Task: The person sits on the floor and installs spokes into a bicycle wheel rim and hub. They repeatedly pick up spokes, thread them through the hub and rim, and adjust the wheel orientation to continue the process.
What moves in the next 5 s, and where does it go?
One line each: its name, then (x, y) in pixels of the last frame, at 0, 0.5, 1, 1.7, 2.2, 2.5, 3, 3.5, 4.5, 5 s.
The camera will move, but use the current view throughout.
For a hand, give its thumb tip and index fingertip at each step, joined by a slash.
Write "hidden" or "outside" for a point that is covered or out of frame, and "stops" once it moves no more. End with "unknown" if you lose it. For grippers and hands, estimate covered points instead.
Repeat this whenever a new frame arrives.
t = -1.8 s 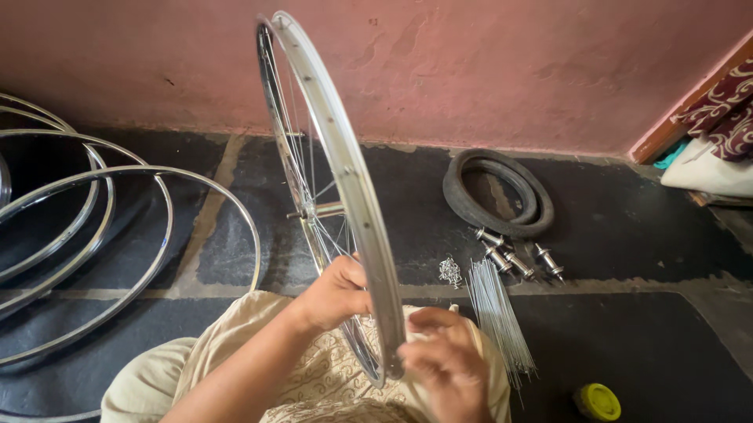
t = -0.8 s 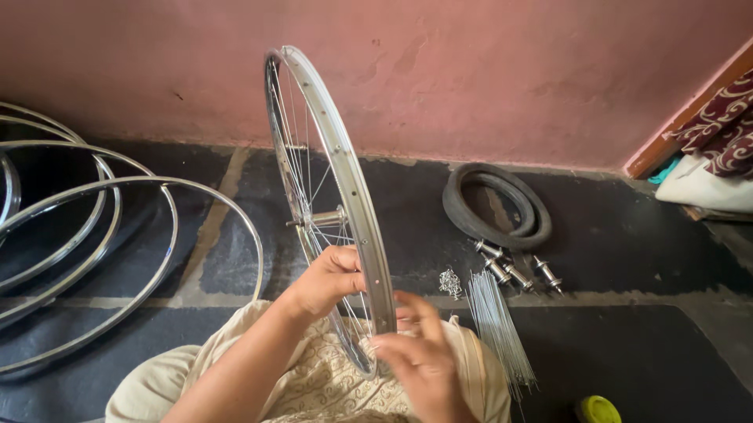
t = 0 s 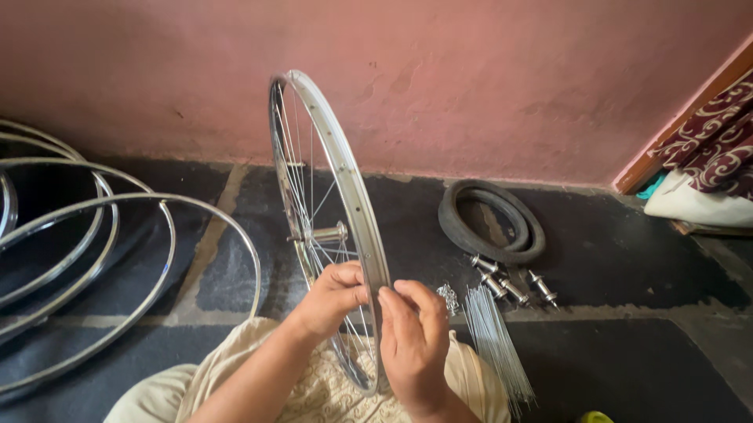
left hand: (372, 293)/(376, 294) (370, 296)/(376, 295) (360, 299)/(368, 294) (364, 301)/(374, 295) (356, 299)/(368, 299) (358, 296)/(370, 298) (367, 298)/(377, 301) (368, 297)/(379, 299) (373, 235)/(346, 188) (364, 310)/(349, 256)
right hand: (386, 302)/(386, 289) (377, 306)/(381, 292) (372, 325)/(373, 300) (380, 338)/(376, 303) (374, 338)/(370, 300) (373, 345)/(384, 308) (362, 365)/(392, 323) (362, 365)/(391, 323) (336, 377)/(352, 339) (405, 278)/(411, 250)

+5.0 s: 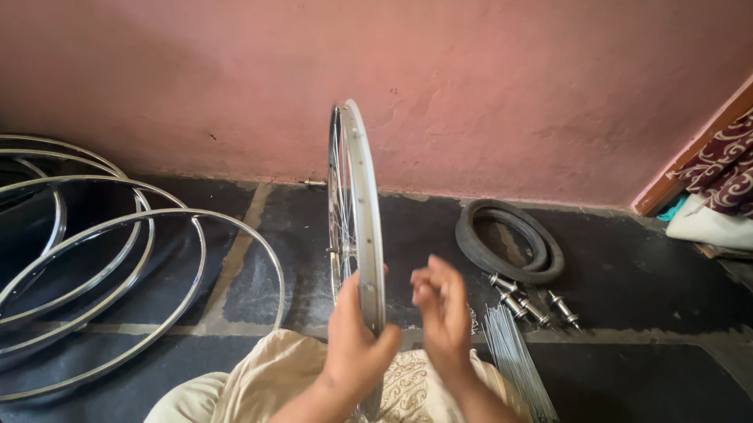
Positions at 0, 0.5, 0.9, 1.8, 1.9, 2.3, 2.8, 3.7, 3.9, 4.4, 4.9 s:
partly spoked silver bicycle wheel: (355, 249) (364, 249) (363, 249) (311, 236) (315, 239) (317, 244) (288, 252) (280, 244) (275, 244) (264, 247) (265, 247)
thin steel spoke: hidden hidden hidden hidden hidden hidden hidden (442, 252) (432, 289) (418, 285) (416, 285)
left hand: (386, 323)/(373, 269) (393, 364)/(379, 305) (394, 363)/(379, 304) (256, 328)/(264, 256) (258, 342)/(270, 275) (272, 340)/(270, 304) (225, 381)/(218, 326) (193, 329)/(188, 275) (181, 338)/(176, 277) (162, 360)/(155, 298) (162, 366)/(157, 297)
right hand: (425, 293)/(431, 266) (390, 168)/(381, 163) (387, 173)/(378, 165) (469, 318)/(467, 303) (492, 352)/(495, 334) (496, 376)/(509, 370) (519, 373)/(527, 377) (430, 267)/(423, 261) (421, 281)/(420, 275) (406, 283)/(406, 279) (400, 281)/(398, 277)

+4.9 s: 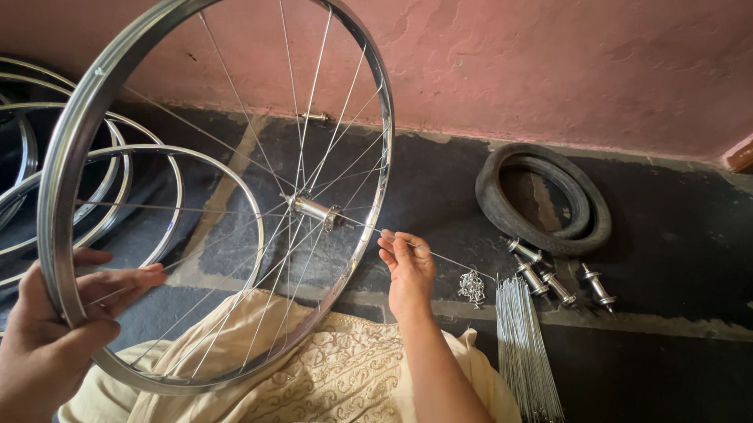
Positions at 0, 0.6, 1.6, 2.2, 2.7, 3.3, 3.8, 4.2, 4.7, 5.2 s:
partly spoked silver bicycle wheel: (233, 197) (233, 190) (239, 192) (277, 200) (298, 201) (302, 206) (300, 207) (308, 210) (315, 193) (306, 191)
thin steel spoke: (418, 247) (373, 290) (402, 246) (372, 218) (377, 217) (297, 203) (284, 173) (306, 176) (298, 188) (279, 224)
left hand: (108, 327)/(98, 253) (101, 310)/(91, 238) (110, 316)/(101, 241) (189, 332)/(177, 270) (261, 217)/(276, 213) (222, 179)/(237, 173) (256, 113)/(219, 114) (300, 107)/(291, 90) (248, 179)/(263, 166) (230, 299)/(222, 225)
right hand: (399, 241)/(398, 236) (361, 275)/(354, 259) (413, 249)/(411, 244) (362, 216)/(376, 208) (355, 219)/(380, 200) (354, 222)/(382, 203) (343, 221)/(362, 201) (346, 221)/(365, 202) (353, 217)/(375, 195) (361, 216)/(355, 206)

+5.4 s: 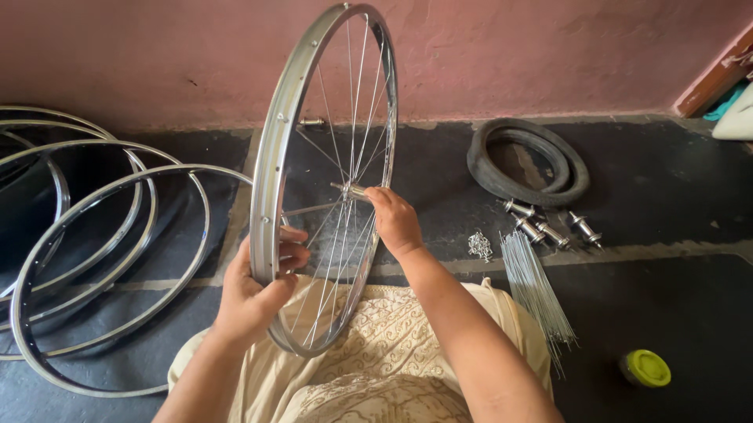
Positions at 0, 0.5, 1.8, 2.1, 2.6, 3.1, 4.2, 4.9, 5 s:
partly spoked silver bicycle wheel: (327, 182) (336, 190) (332, 190) (318, 187) (303, 184) (290, 187) (372, 179) (357, 183) (360, 183)
thin steel spoke: (315, 207) (322, 210) (332, 235) hidden hidden hidden hidden hidden hidden
left hand: (286, 281)/(287, 233) (297, 289)/(303, 240) (304, 307)/(315, 273) (287, 316)/(289, 308) (265, 336)/(269, 331) (277, 345)/(278, 335) (410, 270)/(406, 249) (404, 259)/(414, 259) (411, 263)/(417, 260)
right hand: (376, 200)/(369, 191) (326, 217)/(316, 201) (338, 254)/(318, 227) (374, 235)/(367, 213) (491, 262)/(498, 257) (485, 275)/(494, 275) (378, 353)/(376, 333) (376, 344)/(382, 335) (378, 344)/(383, 334)

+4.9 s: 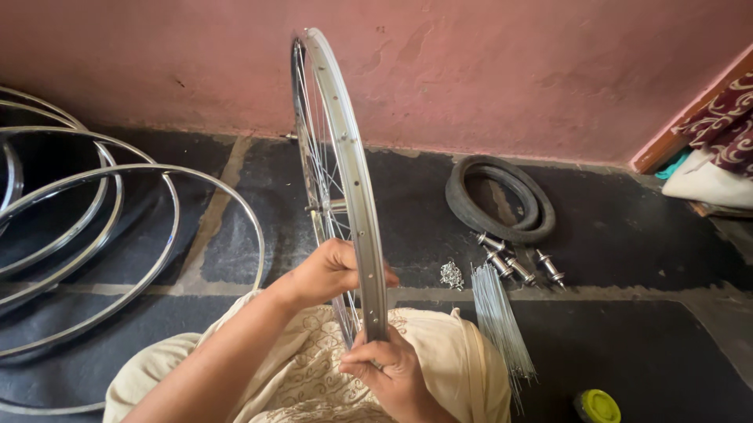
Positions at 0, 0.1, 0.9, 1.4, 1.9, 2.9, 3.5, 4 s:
small silver spoke nipple: (341, 365) (343, 364) (370, 319) (391, 284) (379, 275) (382, 278) hidden hidden
right hand: (341, 369)/(348, 359) (343, 368)/(349, 358) (399, 341)/(404, 339) (395, 291)/(395, 279) (382, 287)/(382, 274) (382, 284)/(385, 277) (382, 305)/(381, 282) (388, 296)/(381, 278)

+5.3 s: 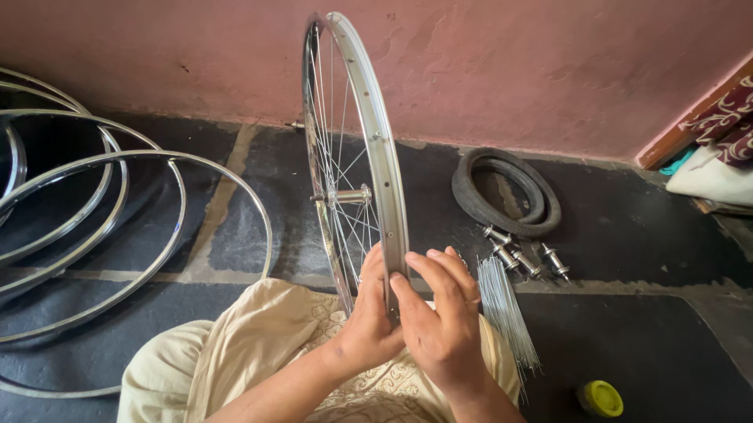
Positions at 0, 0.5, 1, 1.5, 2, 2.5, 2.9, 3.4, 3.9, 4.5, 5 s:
partly spoked silver bicycle wheel: (354, 190) (353, 189) (355, 190) (352, 191) (352, 191) (351, 190) (346, 188) (321, 192) (290, 198) (265, 195) (272, 187)
left hand: (420, 309)/(399, 255) (419, 308)/(398, 260) (420, 314)/(400, 261) (421, 312)/(398, 256) (420, 315)/(398, 258) (409, 308)/(393, 252) (364, 334)/(353, 280) (309, 256)/(276, 188) (251, 335)/(228, 272) (221, 337)/(191, 271) (201, 306)/(188, 230)
right hand: (402, 289)/(398, 275) (396, 288)/(401, 277) (398, 297)/(398, 282) (393, 293)/(397, 280) (391, 295)/(396, 280) (380, 291)/(387, 279) (349, 326)/(354, 286) (284, 376)/(283, 357) (432, 308)/(430, 286) (502, 334)/(507, 339) (535, 346)/(539, 347)

